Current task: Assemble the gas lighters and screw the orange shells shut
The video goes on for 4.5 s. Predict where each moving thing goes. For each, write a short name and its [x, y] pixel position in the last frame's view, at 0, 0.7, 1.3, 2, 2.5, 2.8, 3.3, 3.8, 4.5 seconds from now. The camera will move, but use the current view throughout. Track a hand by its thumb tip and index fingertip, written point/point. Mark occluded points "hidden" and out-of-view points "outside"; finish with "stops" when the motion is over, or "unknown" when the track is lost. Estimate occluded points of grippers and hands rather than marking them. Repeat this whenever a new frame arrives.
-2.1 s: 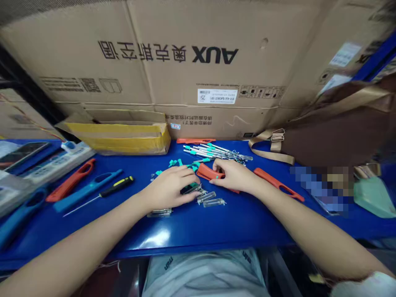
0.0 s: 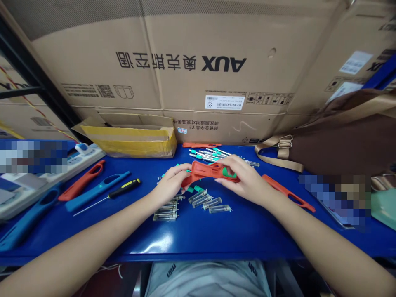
black and yellow screwdriver: [118, 192] [118, 192] [118, 192] [118, 192] [118, 192] [118, 192] [128, 217] [184, 189] [247, 189]
orange lighter shell half: [204, 171] [223, 180] [229, 176] [229, 176] [226, 179] [227, 179] [224, 180] [224, 172] [242, 150]
orange lighter shell half: [193, 179] [210, 177] [214, 172] [213, 172] [211, 176] [211, 176] [210, 177] [214, 176] [229, 154]
orange lighter casing: [83, 181] [83, 181] [85, 179] [111, 176] [135, 175] [138, 174] stops
blue lighter casing: [97, 192] [97, 192] [97, 192] [128, 184] [136, 190] [137, 185] [130, 187] stops
blue lighter casing: [30, 219] [30, 219] [22, 229] [55, 208] [85, 192] [89, 180] [110, 174] stops
left hand: [193, 173]/[201, 173] [175, 170]/[172, 156] [99, 183]/[93, 173] [127, 186]/[116, 169] [135, 192]/[142, 173] [136, 186]/[143, 171] [128, 223]/[128, 221] [184, 195]/[192, 186] [237, 187]/[248, 184]
right hand: [218, 180]/[216, 165] [219, 180]/[215, 180] [221, 177]/[217, 176] [222, 178]/[218, 175] [221, 180]/[216, 181] [221, 180]/[218, 181] [222, 182]/[219, 182] [223, 177]/[223, 179] [239, 157]/[238, 160]

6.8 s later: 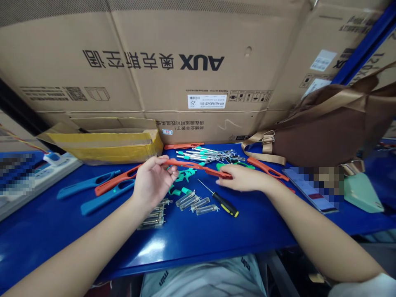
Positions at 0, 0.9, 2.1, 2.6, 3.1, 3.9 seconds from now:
black and yellow screwdriver: [222, 201] [222, 201] [222, 201] [221, 186] [240, 184] hidden
orange lighter shell half: [184, 164] [214, 174] [211, 226] [210, 220] [212, 205] [208, 198]
orange lighter shell half: [217, 172] [214, 155] [218, 173] stops
green plastic lighter piece: [221, 167] [224, 166] [230, 166] stops
left hand: [168, 160]/[166, 160] [218, 178]/[213, 168] [189, 224]/[194, 222] [196, 230]/[199, 222] [198, 212]/[198, 207] [178, 203]/[185, 200]
right hand: [216, 183]/[225, 182] [218, 160]/[213, 157] [221, 193]/[229, 195] [225, 188]/[231, 190] [246, 188]/[247, 186] [230, 185]/[226, 187]

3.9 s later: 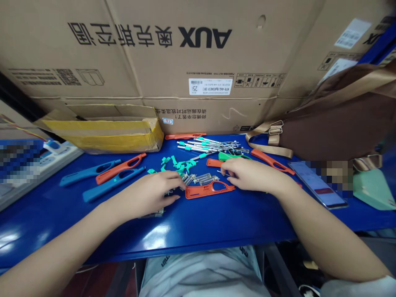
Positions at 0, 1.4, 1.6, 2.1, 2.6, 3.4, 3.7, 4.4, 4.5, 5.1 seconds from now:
metal lighter tube with green collar and wires: hidden [197, 140] [199, 134] [241, 107] [244, 94] [203, 141] [203, 144] [228, 109] [228, 111] [247, 94]
left hand: [177, 195]/[185, 192] [189, 203]/[189, 195] [188, 202]/[189, 195] [187, 200]/[192, 192] [191, 202]/[193, 190] [189, 189]/[190, 188] [190, 192]/[190, 192] [189, 192]/[190, 193] [189, 192]/[190, 193] [194, 176]/[198, 173]
right hand: [232, 177]/[227, 179] [202, 145]/[203, 149] [212, 136]/[211, 139] [244, 116]/[246, 123] [246, 110]/[249, 116] [215, 139]/[209, 139] [208, 153]/[209, 151] [224, 116]/[228, 116] [225, 118]/[228, 118] [243, 96]/[243, 104]

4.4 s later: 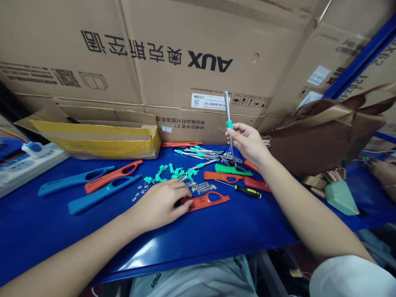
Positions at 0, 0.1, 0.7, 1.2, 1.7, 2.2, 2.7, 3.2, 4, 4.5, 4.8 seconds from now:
metal lighter tube with green collar and wires: [230, 124] [230, 126] [247, 113] [263, 120] [264, 124] [278, 121] [269, 123] [254, 128] [251, 130] [226, 152] [223, 154]
left hand: [191, 201]/[190, 202] [191, 200]/[190, 202] [196, 184]/[199, 182] [224, 159]/[224, 152] [215, 150]/[215, 150] [214, 151]/[213, 151] [233, 152]/[241, 145] [232, 149]/[234, 148] [227, 151]/[234, 156] [216, 181]/[220, 190] [204, 176]/[209, 183]
right hand: [228, 130]/[228, 129] [228, 132]/[229, 131] [244, 115]/[243, 121] [258, 121]/[257, 129] [258, 122]/[262, 130] [274, 118]/[272, 127] [265, 121]/[262, 128] [245, 129]/[251, 133] [247, 135]/[244, 134] [221, 160]/[218, 159] [218, 158]/[217, 162]

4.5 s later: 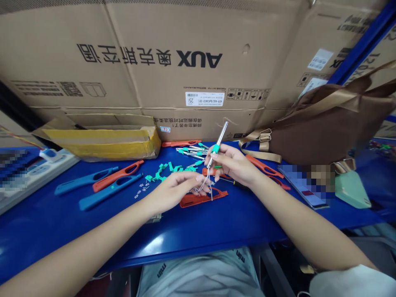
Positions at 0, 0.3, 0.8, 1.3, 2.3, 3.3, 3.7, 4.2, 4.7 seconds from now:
metal lighter tube with green collar and wires: [216, 148] [215, 150] [205, 159] [201, 173] [210, 161] [229, 182] [238, 203] [228, 196] [226, 189]
left hand: [206, 177]/[212, 186] [196, 172]/[204, 180] [193, 170]/[196, 166] [183, 162]/[184, 167] [196, 173]/[195, 169] [202, 205]/[202, 208] [199, 209]/[204, 196] [188, 197]/[197, 194] [192, 199]/[199, 190]
right hand: [210, 156]/[209, 156] [208, 154]/[210, 158] [203, 168]/[204, 169] [201, 182]/[201, 181] [209, 160]/[205, 170] [229, 177]/[226, 176] [240, 201]/[238, 201] [226, 199]/[226, 202] [229, 191]/[223, 191]

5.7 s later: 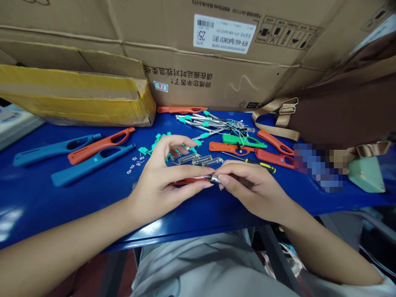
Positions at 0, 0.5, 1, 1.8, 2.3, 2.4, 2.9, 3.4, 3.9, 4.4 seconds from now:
metal lighter tube with green collar and wires: [218, 179] [217, 184] [215, 182] [217, 188] [236, 202] [238, 203] [236, 202] [218, 199] [217, 198] [212, 200]
left hand: [208, 181]/[213, 171] [205, 182]/[210, 179] [205, 183]/[209, 179] [208, 188]/[211, 182] [208, 186]/[214, 163] [208, 184]/[212, 162] [204, 178]/[209, 172] [216, 203]/[209, 192] [218, 204]/[215, 206] [216, 200]/[204, 202]
right hand: [218, 177]/[213, 185] [215, 180]/[217, 193] [218, 185]/[211, 183] [218, 190]/[216, 203] [220, 182]/[222, 202] [221, 181]/[216, 199] [220, 181]/[209, 192] [215, 184]/[213, 183] [206, 192]/[221, 185] [206, 187]/[214, 184]

